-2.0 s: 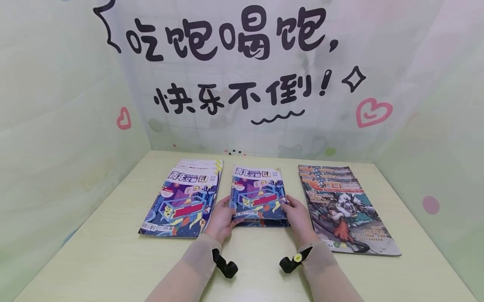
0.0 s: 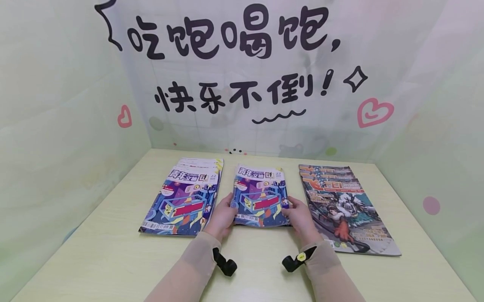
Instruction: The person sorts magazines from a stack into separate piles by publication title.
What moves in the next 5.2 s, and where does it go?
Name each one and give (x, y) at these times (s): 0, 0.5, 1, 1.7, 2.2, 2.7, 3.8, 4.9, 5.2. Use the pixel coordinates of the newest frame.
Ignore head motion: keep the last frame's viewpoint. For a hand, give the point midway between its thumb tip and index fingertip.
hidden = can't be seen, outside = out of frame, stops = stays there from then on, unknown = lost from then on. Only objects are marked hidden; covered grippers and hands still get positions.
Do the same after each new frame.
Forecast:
purple illustrated magazine: (260, 195) (261, 194) (259, 192) (231, 194) (200, 198) (183, 207) stops
left hand: (226, 201) (226, 202) (224, 199) (194, 200) (163, 207) (142, 214) (194, 197) (231, 198) (231, 200)
right hand: (277, 202) (278, 204) (276, 201) (250, 202) (220, 205) (199, 214) (223, 211) (275, 201) (275, 202)

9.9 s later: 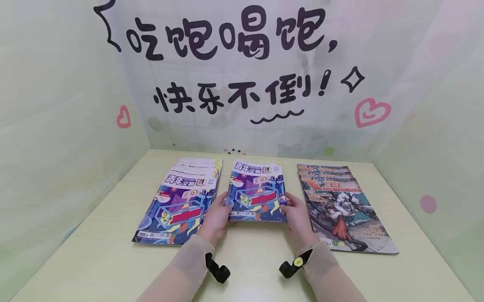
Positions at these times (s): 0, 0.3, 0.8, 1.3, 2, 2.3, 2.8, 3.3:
purple illustrated magazine: (256, 191) (248, 191) (218, 195) (190, 202) (177, 210) (175, 214) stops
left hand: (221, 197) (211, 197) (180, 200) (150, 210) (133, 217) (133, 217) (134, 221) (141, 213)
right hand: (276, 199) (267, 199) (239, 201) (210, 209) (194, 217) (194, 222) (195, 222) (198, 223)

